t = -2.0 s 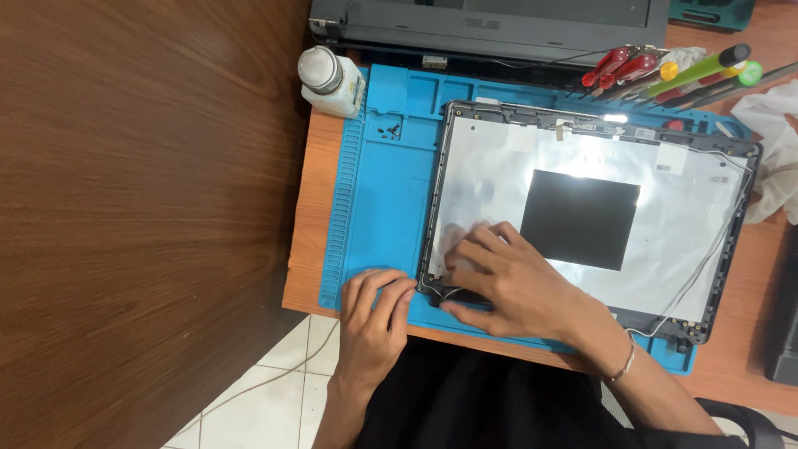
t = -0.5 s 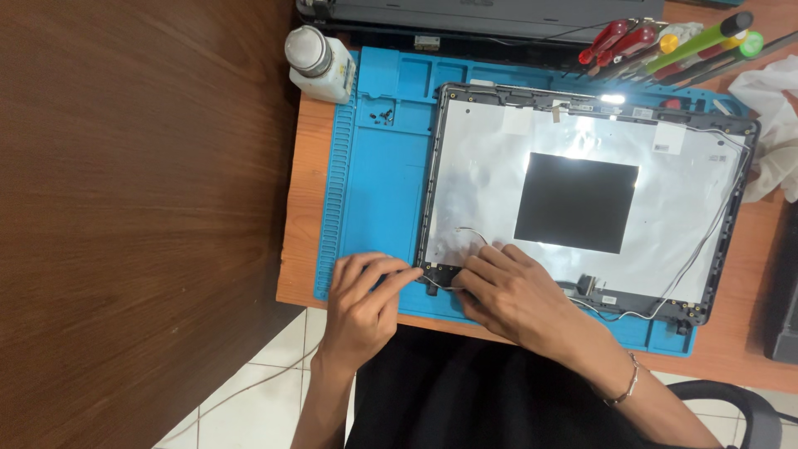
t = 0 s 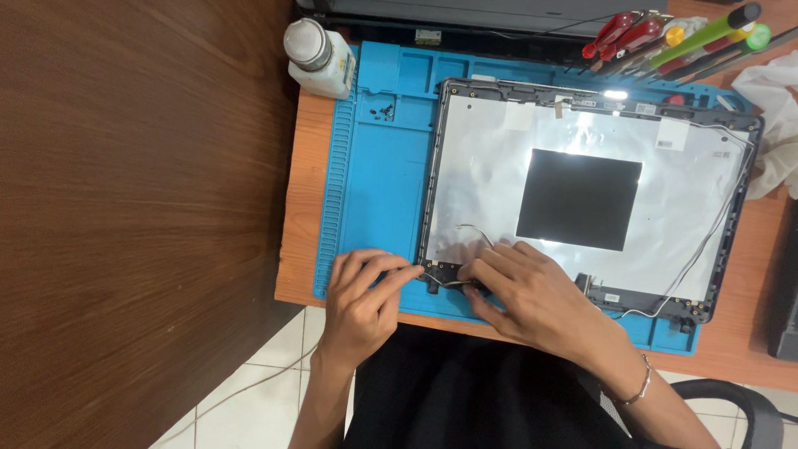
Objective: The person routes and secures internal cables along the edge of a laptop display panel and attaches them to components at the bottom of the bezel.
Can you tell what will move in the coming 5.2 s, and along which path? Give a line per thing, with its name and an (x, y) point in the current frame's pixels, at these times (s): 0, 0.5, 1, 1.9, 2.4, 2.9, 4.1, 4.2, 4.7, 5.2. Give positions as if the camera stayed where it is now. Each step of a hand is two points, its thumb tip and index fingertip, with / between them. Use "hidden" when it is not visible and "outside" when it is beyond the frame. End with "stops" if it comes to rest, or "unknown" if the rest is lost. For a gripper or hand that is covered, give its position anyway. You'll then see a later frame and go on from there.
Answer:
grey display cable with flat connector: (451, 284) (450, 267) (450, 267) (454, 273) (461, 273) (449, 285) (445, 276) (441, 277) (445, 279) (446, 283)
left hand: (398, 276)/(416, 269) (396, 277)/(417, 272) (397, 281)/(417, 271) (412, 288)/(426, 271) (414, 286)/(433, 268) (411, 278)/(433, 266) (414, 275)/(432, 263) (411, 269)/(429, 259) (414, 278)/(433, 271) (417, 281)/(434, 275)
right hand: (469, 295)/(479, 283) (465, 270)/(479, 265) (469, 266)/(475, 257) (463, 287)/(472, 270) (467, 285)/(465, 269) (465, 302)/(459, 291) (446, 291)/(458, 287) (444, 295)/(456, 286) (444, 293)/(457, 287) (456, 294)/(466, 286)

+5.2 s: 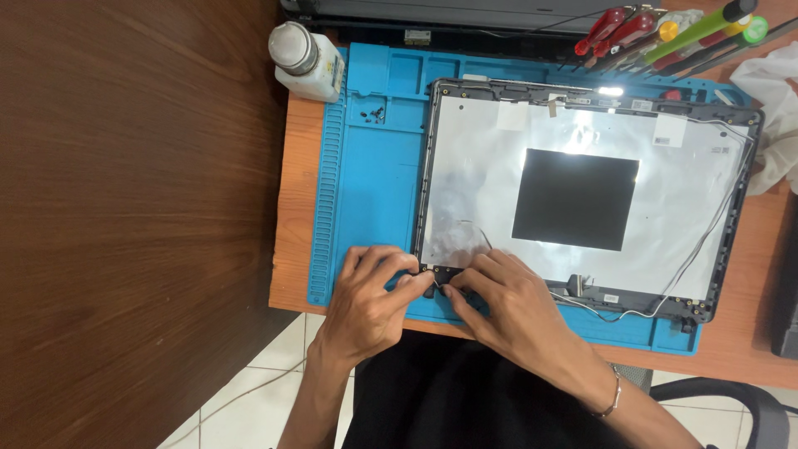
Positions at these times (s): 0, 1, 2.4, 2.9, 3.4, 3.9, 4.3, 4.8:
grey display cable with flat connector: (440, 286) (442, 276) (464, 270) (465, 276) (470, 302) (467, 305) (483, 286) (483, 263)
black cable with small connector: (559, 284) (559, 284) (559, 284) (559, 284) (559, 284) (511, 287) stops
left hand: (411, 284)/(428, 278) (411, 291)/(429, 281) (407, 297)/(428, 284) (443, 287)/(445, 273) (442, 281)/(442, 277) (443, 280)/(443, 276) (445, 278)/(447, 271) (443, 279)/(446, 266)
right hand: (451, 296)/(460, 288) (449, 284)/(463, 278) (487, 274)/(484, 257) (474, 292)/(475, 259) (512, 308)/(515, 272) (595, 320)/(597, 276) (582, 314)/(589, 284) (600, 306)/(608, 291)

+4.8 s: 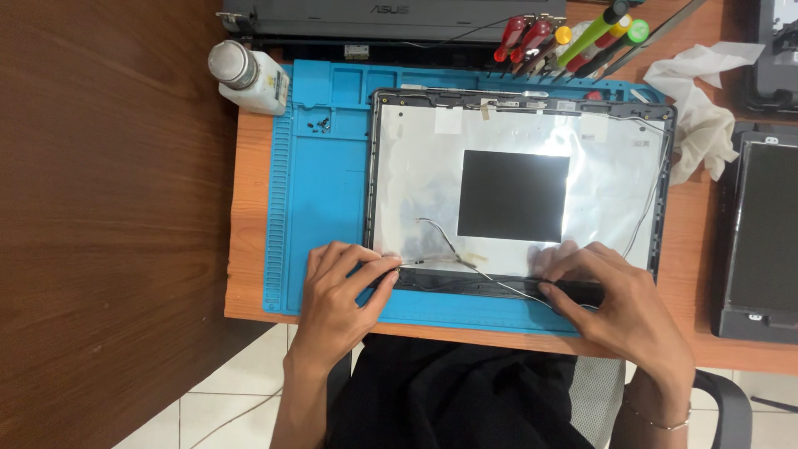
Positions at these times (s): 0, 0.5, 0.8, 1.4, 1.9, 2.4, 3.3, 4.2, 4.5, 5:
grey display cable with flat connector: (431, 259) (424, 250) (423, 252) (426, 258) (403, 272) (405, 280) (407, 288) stops
black cable with small connector: (468, 279) (473, 283) (473, 286) (458, 320) (427, 338) (382, 342) (378, 336) (375, 334) (378, 334) (384, 332)
left hand: (394, 277)/(396, 264) (371, 274)/(387, 260) (379, 291)/(383, 282) (412, 308)/(418, 295) (400, 313)/(404, 304) (367, 308)/(375, 300) (363, 304)/(371, 287) (361, 306)/(373, 288) (368, 302)/(375, 288) (375, 312)/(374, 295)
right hand: (549, 295)/(555, 280) (558, 294)/(551, 276) (558, 294)/(547, 281) (507, 324)/(507, 307) (434, 286)/(410, 264) (431, 289)/(427, 276) (424, 299)/(427, 284) (440, 294)/(423, 283) (434, 300)/(418, 287) (433, 301)/(415, 286)

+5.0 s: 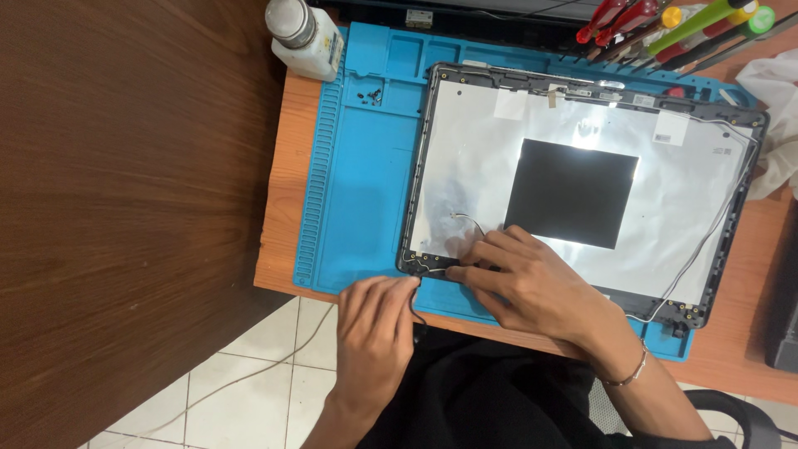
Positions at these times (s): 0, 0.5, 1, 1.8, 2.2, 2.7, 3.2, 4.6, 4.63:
grey display cable with flat connector: (438, 271) (438, 270) (439, 269) (427, 270) (429, 271) (433, 270) (437, 270) (436, 291) (437, 291)
black cable with small connector: (416, 316) (416, 296) (420, 290) (437, 293) (433, 306) (431, 313) (428, 319) (444, 315) (448, 311)
left hand: (409, 294)/(411, 277) (415, 310)/(414, 300) (429, 297)/(419, 290) (440, 303)/(431, 293) (429, 294)/(418, 284) (427, 287)/(419, 275) (435, 304)/(418, 272) (406, 287)/(433, 263) (405, 285)/(433, 262)
right hand: (469, 290)/(452, 273) (469, 287)/(454, 271) (470, 289)/(454, 274) (467, 296)/(437, 275) (465, 295)/(443, 275) (454, 293)/(448, 273) (459, 292)/(454, 269) (450, 316)/(460, 301) (456, 312)/(464, 298)

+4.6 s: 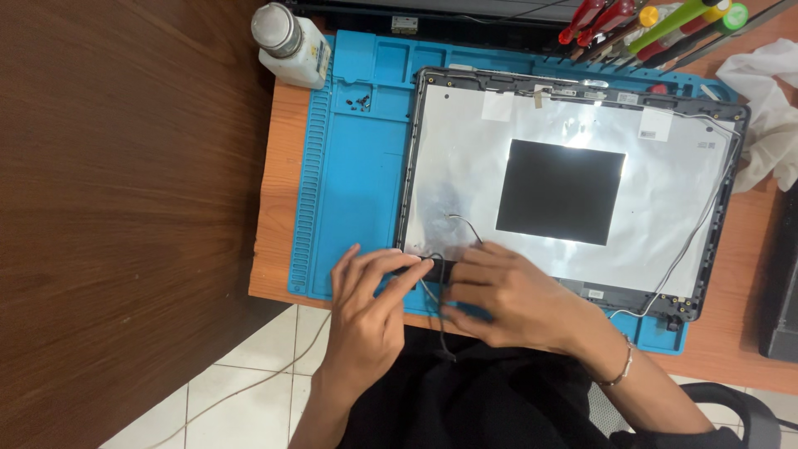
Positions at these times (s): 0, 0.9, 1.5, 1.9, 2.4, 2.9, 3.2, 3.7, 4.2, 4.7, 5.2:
grey display cable with flat connector: (430, 294) (438, 295) (443, 297) (441, 299) (448, 302) (447, 310) (441, 314) (446, 315) (439, 326) (426, 315) (427, 316)
black cable with small connector: (441, 314) (455, 311) (466, 311) (467, 314) (479, 313) (482, 312) (483, 306) (479, 305) (434, 319) (418, 304) (403, 327)
left hand: (397, 290)/(425, 265) (404, 280)/(413, 268) (432, 296)/(425, 274) (425, 285)/(416, 276) (422, 297)/(411, 287) (432, 313)/(429, 306) (420, 307)/(419, 304) (428, 307)/(429, 300) (429, 304)/(415, 304) (420, 303)/(411, 306) (426, 308)/(417, 295)
right hand: (450, 315)/(457, 301) (459, 288)/(462, 276) (464, 285)/(469, 276) (461, 286)/(466, 274) (472, 289)/(458, 274) (468, 280)/(463, 270) (473, 281)/(464, 271) (466, 288)/(458, 272) (444, 327)/(449, 319) (428, 293)/(436, 281) (441, 297)/(449, 280)

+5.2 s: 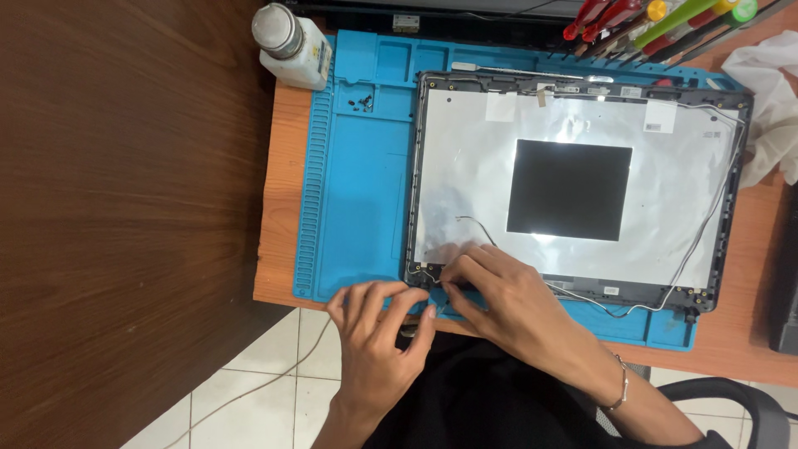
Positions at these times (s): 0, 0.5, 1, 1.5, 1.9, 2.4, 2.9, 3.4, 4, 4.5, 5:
black cable with small connector: (410, 329) (410, 332) hidden hidden hidden hidden (443, 320) stops
left hand: (432, 310)/(423, 297) (431, 308)/(419, 306) (424, 301)/(417, 295) (428, 302)/(426, 288) (433, 298)/(431, 284) (435, 296)/(438, 274) (426, 293)/(438, 271) (429, 293)/(438, 271) (428, 293)/(448, 277) (425, 297)/(451, 281) (418, 305)/(443, 281)
right hand: (448, 298)/(455, 281) (450, 291)/(448, 272) (484, 281)/(477, 264) (489, 296)/(477, 274) (492, 292)/(479, 272) (491, 295)/(478, 275) (502, 306)/(488, 284) (495, 323)/(470, 294) (500, 318)/(472, 283) (495, 307)/(474, 277) (490, 300)/(474, 277)

